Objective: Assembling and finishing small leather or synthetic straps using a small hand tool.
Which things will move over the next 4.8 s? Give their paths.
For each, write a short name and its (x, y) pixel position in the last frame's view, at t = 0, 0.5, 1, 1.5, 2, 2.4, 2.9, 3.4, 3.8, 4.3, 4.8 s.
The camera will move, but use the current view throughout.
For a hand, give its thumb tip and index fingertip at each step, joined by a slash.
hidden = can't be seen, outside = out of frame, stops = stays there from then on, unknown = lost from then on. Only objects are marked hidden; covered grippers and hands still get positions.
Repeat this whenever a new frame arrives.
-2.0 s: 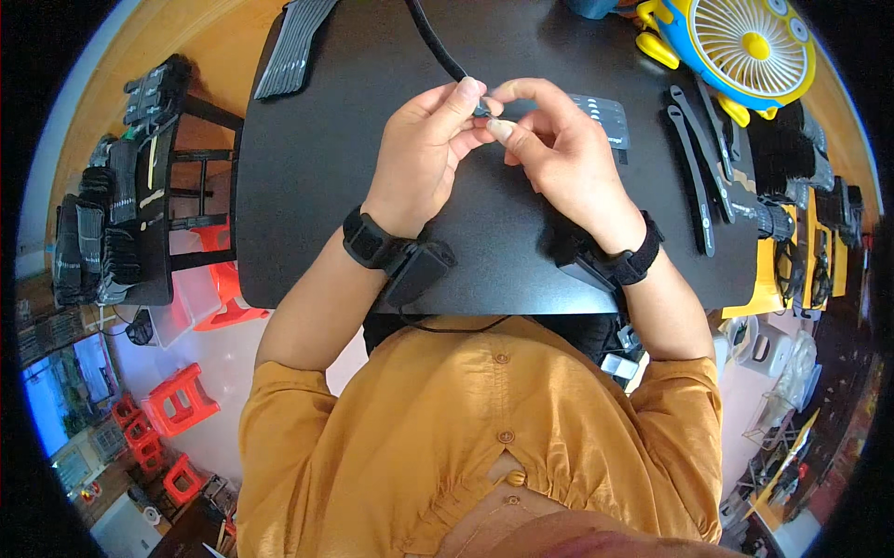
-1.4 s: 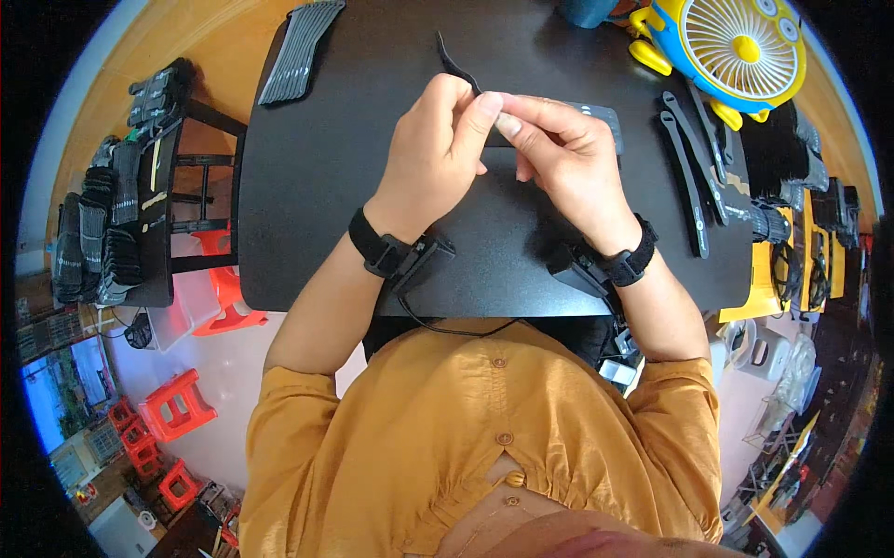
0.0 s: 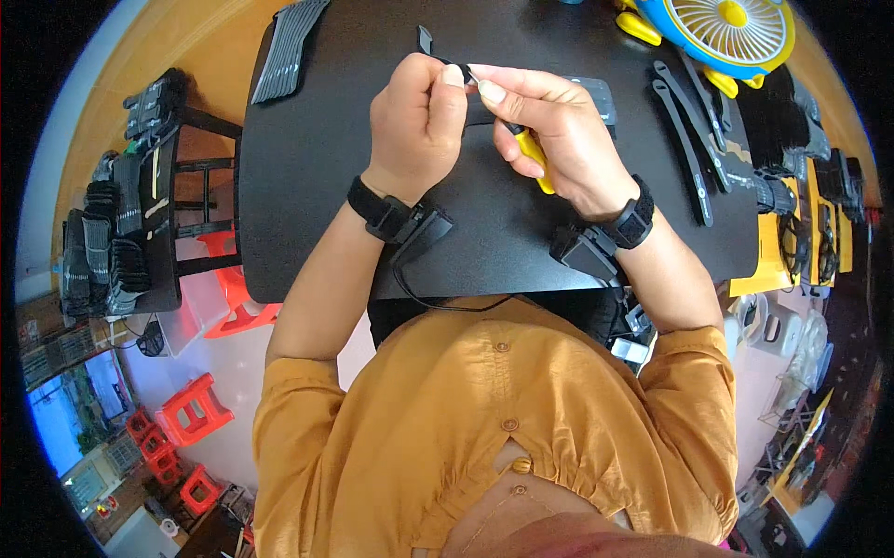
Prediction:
yellow-handled pick tool: (520, 135) (527, 120) (545, 121) (545, 102) (576, 98) (560, 115) (681, 78) (728, 87) (636, 78) (630, 105) (663, 146)
black strap with white logo: (439, 60) (453, 60) (496, 46) (518, 37) (540, 56) (515, 81) (647, 36) (692, 8) (565, 26) (549, 82) (538, 129)
black strap with white logo: (439, 60) (452, 60) (496, 47) (518, 38) (520, 94) (484, 102) (471, 70) (361, 59) (428, 68) (399, 62) (438, 91)
left hand: (457, 79)/(452, 89) (466, 84)/(465, 103) (479, 83)/(482, 112) (469, 81)/(482, 90) (514, 126)/(522, 127) (495, 105)/(508, 106) (467, 81)/(473, 96) (377, 47)/(395, 56) (451, 63)/(491, 80) (436, 63)/(452, 75) (461, 112)/(453, 119)
right hand: (491, 92)/(466, 79) (488, 85)/(475, 85) (517, 63)/(514, 69) (492, 99)/(498, 58) (552, 41)/(541, 58) (545, 46)/(524, 62) (723, 36)/(704, 30) (787, 55)/(767, 42) (674, 2)/outside (643, 39)/(605, 44) (624, 131)/(615, 123)

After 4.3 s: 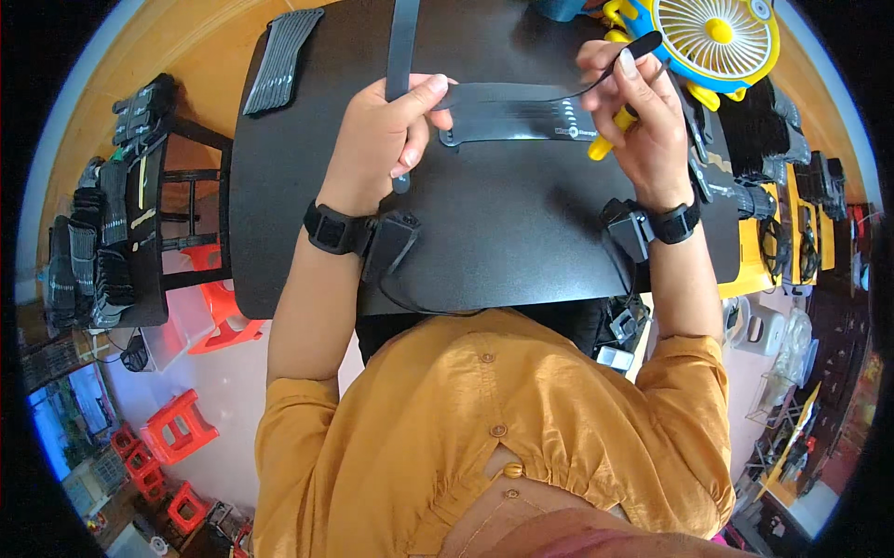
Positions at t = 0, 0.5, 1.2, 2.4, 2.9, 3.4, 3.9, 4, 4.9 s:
yellow-handled pick tool: (620, 123) (648, 160) (643, 161) (574, 152) (562, 117) (679, 325) (702, 421) (704, 425) (539, 135)
black strap with white logo: (545, 100) (531, 145) (525, 140) hidden hidden (534, 137) (534, 137) (534, 137) hidden
black strap with white logo: (398, 77) (433, 106) (425, 107) (477, 96) (522, 78) (391, 38) (466, 46) (466, 45) (503, 33)
left hand: (435, 79)/(448, 91) (455, 127)/(447, 134) (447, 135)/(430, 145) (486, 119)/(485, 145) (488, 140)/(512, 159) (388, 84)/(402, 94) (443, 103)/(451, 108) (438, 101)/(447, 106) (468, 102)/(500, 118)
right hand: (635, 59)/(598, 63) (612, 145)/(602, 138) (604, 142)/(608, 150) (516, 117)/(513, 104) (539, 53)/(535, 76) (747, 415)/(764, 452) (763, 549)/outside (749, 552)/outside (507, 77)/(499, 89)

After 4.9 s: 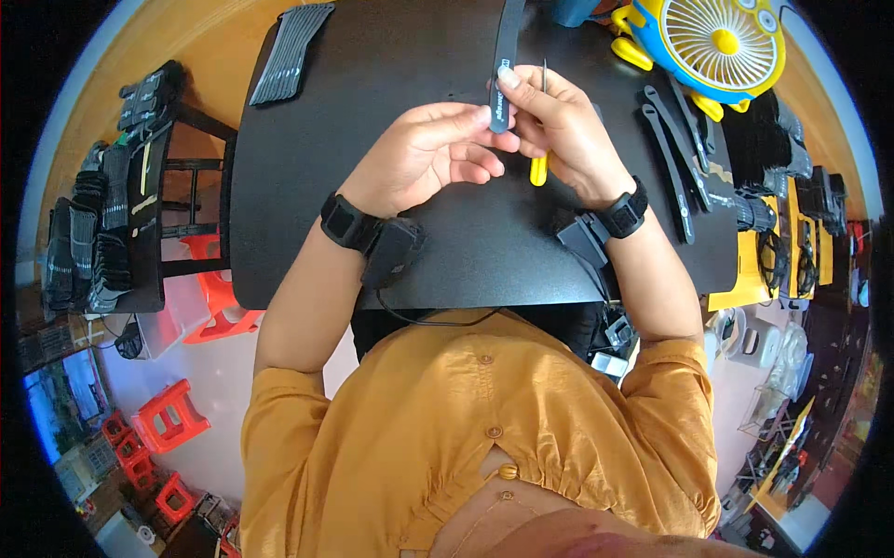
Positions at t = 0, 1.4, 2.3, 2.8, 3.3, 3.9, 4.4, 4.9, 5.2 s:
yellow-handled pick tool: (541, 137) (505, 140) (506, 142) (507, 144) (506, 145) (528, 161) (522, 168) stops
black strap with white logo: (508, 35) (449, 63) (455, 68) (456, 69) (451, 69) (401, 81) (412, 92) (402, 95) (399, 99)
left hand: (471, 102)/(502, 119) (445, 87)/(483, 100) (445, 87)/(485, 101) (452, 93)/(485, 106) (452, 93)/(482, 111) (446, 87)/(462, 89) (454, 92)/(467, 115) (463, 97)/(481, 123) (464, 100)/(481, 129)
right hand: (511, 78)/(502, 90) (495, 126)/(497, 133) (492, 124)/(488, 141) (494, 124)/(491, 144) (489, 125)/(473, 106) (504, 111)/(474, 101) (502, 110)/(487, 140) (500, 112)/(496, 146) (499, 111)/(495, 147)

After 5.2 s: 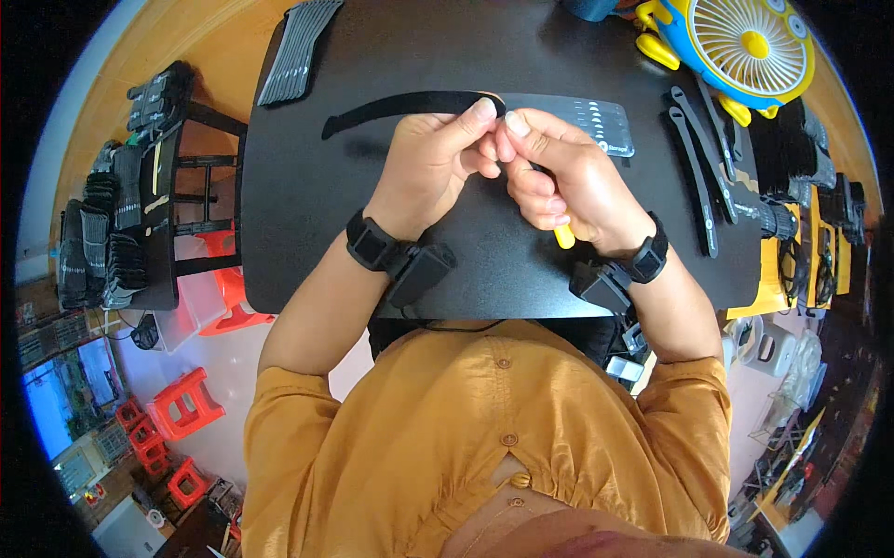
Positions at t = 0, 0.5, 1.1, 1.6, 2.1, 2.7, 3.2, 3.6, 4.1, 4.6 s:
yellow-handled pick tool: (542, 184) (547, 184) (530, 154) (530, 153) (535, 146) (534, 151) (539, 145) (569, 135) (570, 139) (558, 144)
left hand: (481, 102)/(500, 133) (483, 108)/(506, 141) (489, 102)/(502, 133) (486, 104)/(499, 134) (481, 92)/(492, 126) (486, 105)/(490, 139) (480, 96)/(487, 128) (477, 91)/(485, 122) (481, 92)/(488, 128) (489, 102)/(499, 138)
right hand: (519, 117)/(514, 156) (520, 121)/(518, 159) (506, 133)/(508, 143) (513, 140)/(514, 144) (520, 131)/(523, 128) (508, 138)/(509, 150) (513, 129)/(520, 130) (520, 120)/(515, 108) (515, 122)/(514, 109) (511, 126)/(509, 108)

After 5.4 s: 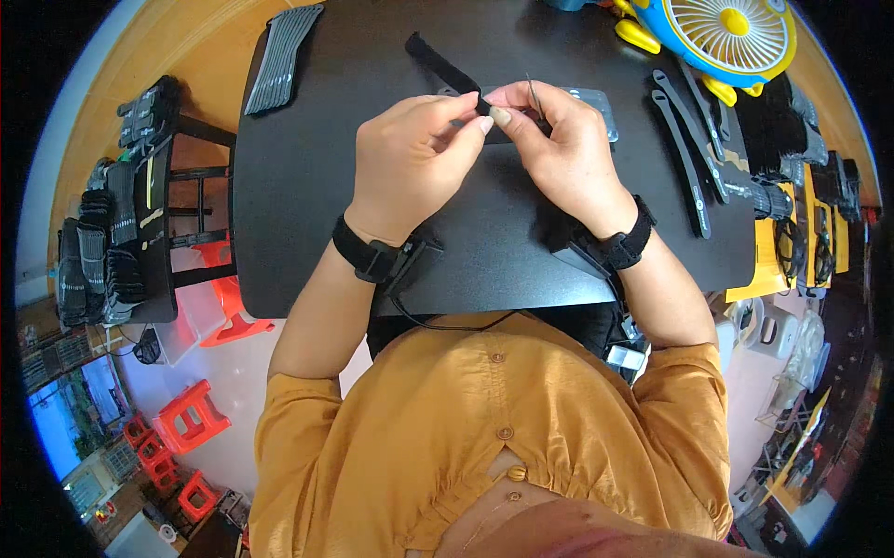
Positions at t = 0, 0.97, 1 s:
black strap with white logo: (450, 74) (484, 66) (488, 64)

